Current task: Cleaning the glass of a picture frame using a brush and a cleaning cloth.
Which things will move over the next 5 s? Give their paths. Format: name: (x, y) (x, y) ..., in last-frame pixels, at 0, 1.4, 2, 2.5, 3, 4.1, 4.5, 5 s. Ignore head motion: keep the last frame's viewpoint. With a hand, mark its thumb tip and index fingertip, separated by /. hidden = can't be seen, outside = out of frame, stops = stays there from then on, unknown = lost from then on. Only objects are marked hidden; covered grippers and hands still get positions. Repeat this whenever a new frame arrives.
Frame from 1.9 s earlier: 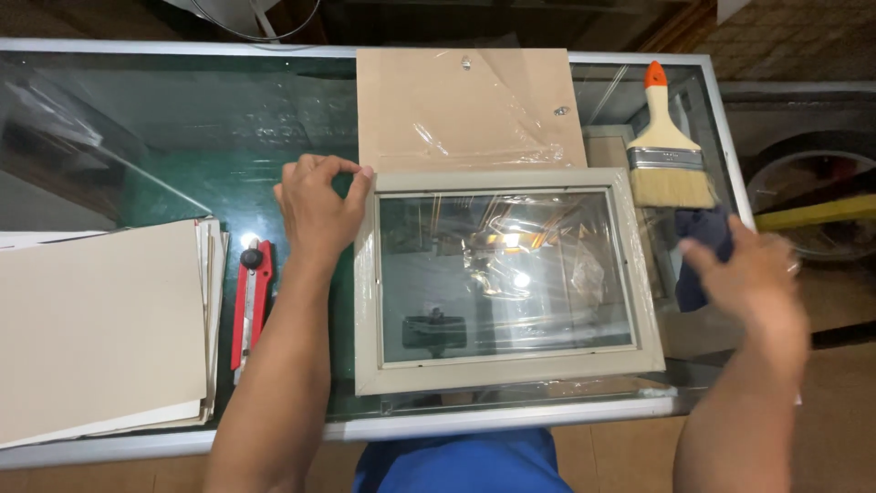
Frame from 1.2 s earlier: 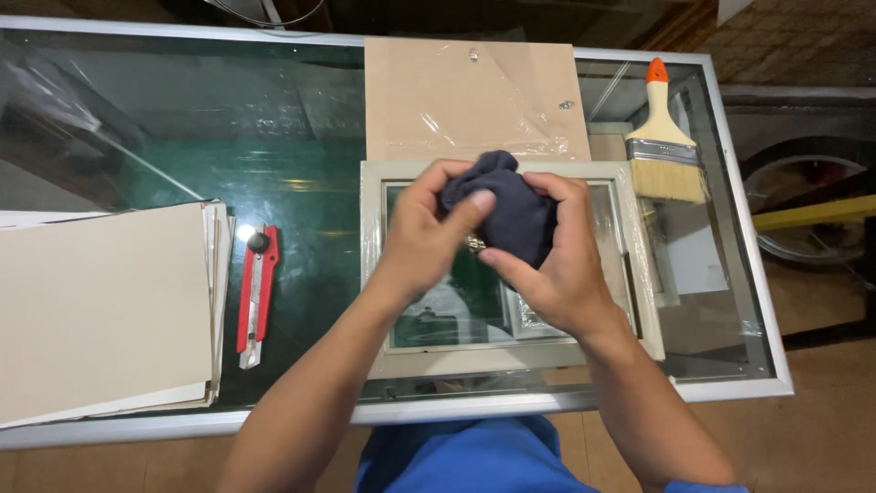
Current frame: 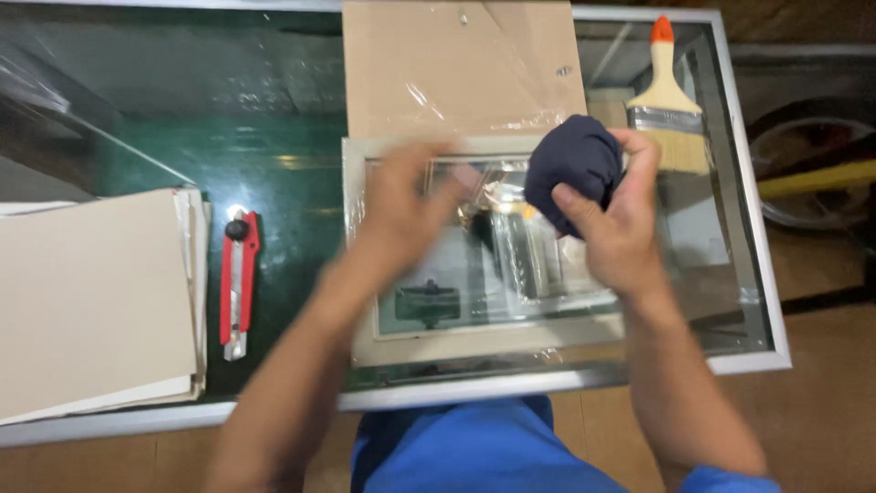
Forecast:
dark blue cleaning cloth: (574, 170) (394, 289) (583, 283) (596, 224) (482, 217) (392, 222) (605, 204) (529, 195)
left hand: (462, 181)/(451, 159) (361, 157)/(358, 156) (363, 158)/(360, 157) (366, 161)/(354, 161) (367, 165)/(355, 165) (367, 162)/(355, 162) (360, 158)/(355, 159) (367, 158)/(355, 161)
right hand: (554, 187)/(600, 129) (405, 314)/(414, 274) (565, 299)/(588, 268) (569, 241)/(600, 222) (474, 239)/(497, 208) (406, 247)/(423, 208) (594, 222)/(620, 196) (523, 217)/(547, 190)

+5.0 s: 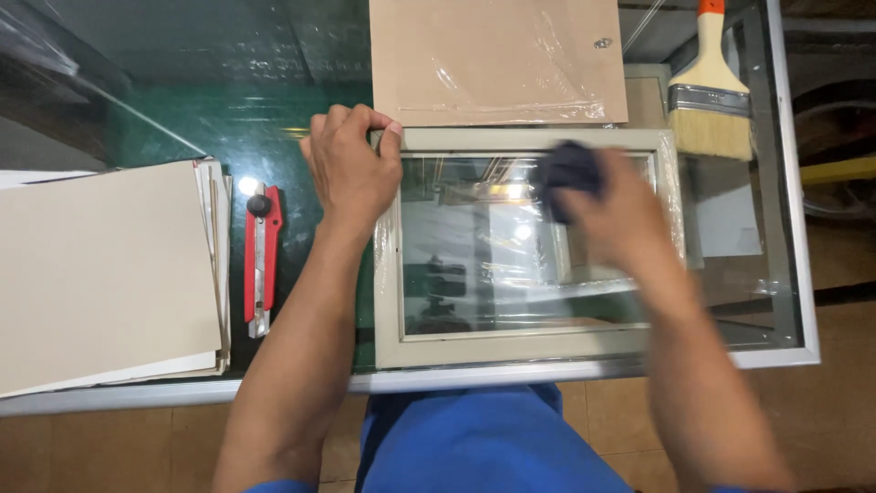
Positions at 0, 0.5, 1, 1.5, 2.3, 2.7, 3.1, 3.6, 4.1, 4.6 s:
dark blue cleaning cloth: (569, 178) (416, 207) (511, 187) (652, 208) (529, 242) (608, 269) (432, 292) (545, 183) (653, 289) (495, 269)
right hand: (563, 202)/(588, 173) (431, 239)/(443, 197) (510, 214)/(530, 185) (627, 228)/(664, 203) (522, 273)/(540, 245) (594, 298)/(614, 266) (436, 325)/(442, 271) (542, 205)/(560, 177) (669, 311)/(647, 264) (527, 307)/(506, 249)

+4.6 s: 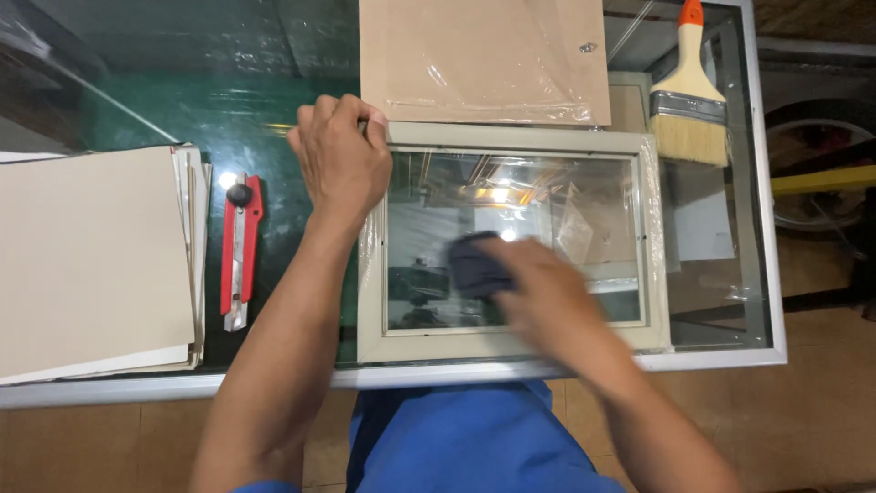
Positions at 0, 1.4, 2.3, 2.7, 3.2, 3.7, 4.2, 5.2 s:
dark blue cleaning cloth: (478, 264) (568, 220) (558, 173) (460, 170) (453, 179) (612, 183) (402, 204) (495, 191)
left hand: (380, 121)/(371, 126) (377, 122)/(369, 128) (375, 121)/(369, 126) (378, 121)/(372, 126) (377, 120)/(369, 125) (378, 126)/(369, 130) (380, 128)/(373, 129) (407, 136)/(380, 129)
right hand: (509, 302)/(488, 244) (549, 246)/(578, 213) (543, 194)/(577, 171) (463, 199)/(481, 157) (450, 206)/(472, 174) (584, 206)/(619, 169) (428, 233)/(406, 195) (522, 222)/(492, 175)

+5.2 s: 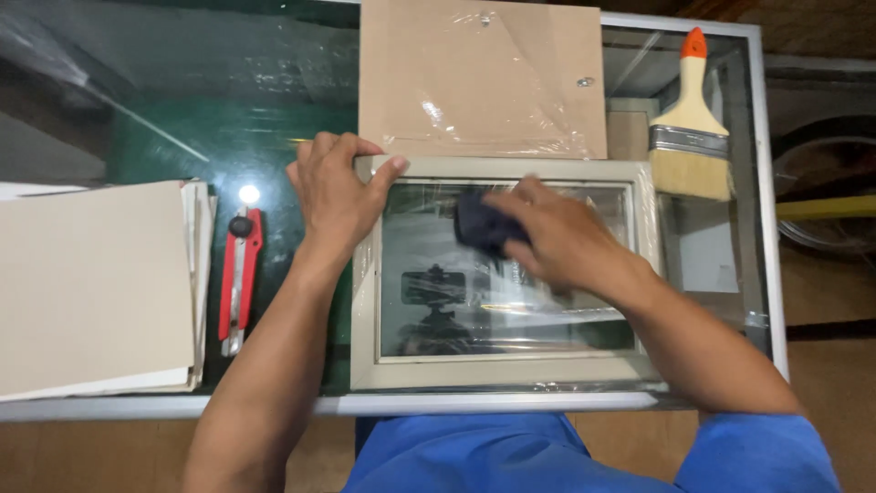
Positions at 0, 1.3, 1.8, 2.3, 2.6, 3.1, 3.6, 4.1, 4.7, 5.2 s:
dark blue cleaning cloth: (486, 222) (477, 336) (591, 315) (613, 260) (599, 254) (580, 287) (551, 325) (466, 295) (425, 202) (425, 195)
right hand: (513, 253)/(484, 206) (528, 338)/(484, 309) (637, 329)/(597, 299) (656, 295)/(619, 258) (643, 270)/(598, 243) (619, 288)/(585, 265) (593, 340)/(550, 299) (509, 307)/(471, 268) (460, 228)/(438, 190) (452, 225)/(433, 184)

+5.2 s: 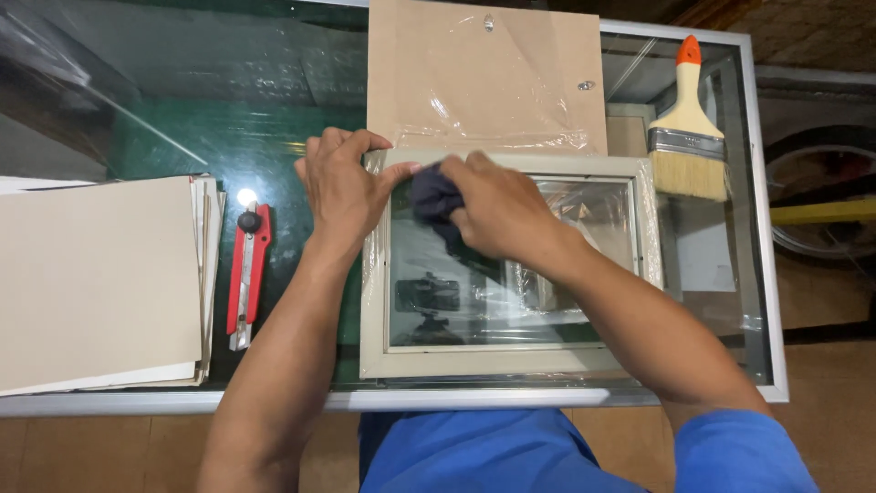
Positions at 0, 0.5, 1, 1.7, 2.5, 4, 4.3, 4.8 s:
dark blue cleaning cloth: (435, 196) (438, 198) (439, 220) (550, 209) (592, 233) (521, 279) (464, 209) (436, 271)
right hand: (462, 225)/(444, 185) (465, 231)/(451, 191) (469, 260)/(448, 223) (570, 240)/(562, 201) (592, 254)/(604, 222) (524, 312)/(534, 287) (482, 237)/(486, 206) (465, 304)/(459, 266)

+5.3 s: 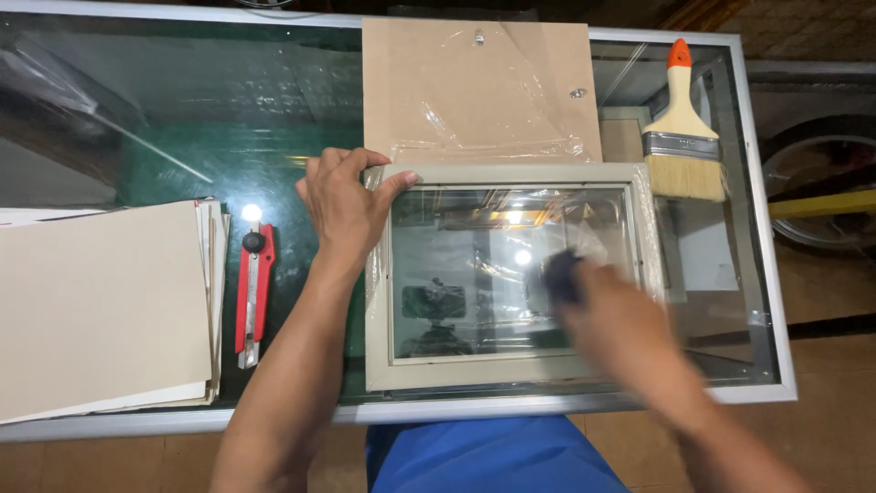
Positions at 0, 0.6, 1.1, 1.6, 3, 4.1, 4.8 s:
dark blue cleaning cloth: (563, 278) (604, 258) (479, 211) (453, 225) (568, 233) (416, 308) (439, 227)
left hand: (417, 179)/(386, 167) (419, 179)/(388, 167) (417, 179)/(387, 167) (417, 178)/(388, 167) (418, 177)/(388, 166) (419, 178)/(388, 166) (403, 163)/(388, 167)
right hand: (561, 313)/(573, 289) (587, 276)/(616, 255) (492, 242)/(499, 211) (465, 256)/(468, 218) (546, 269)/(551, 226) (430, 353)/(416, 318) (444, 255)/(437, 189)

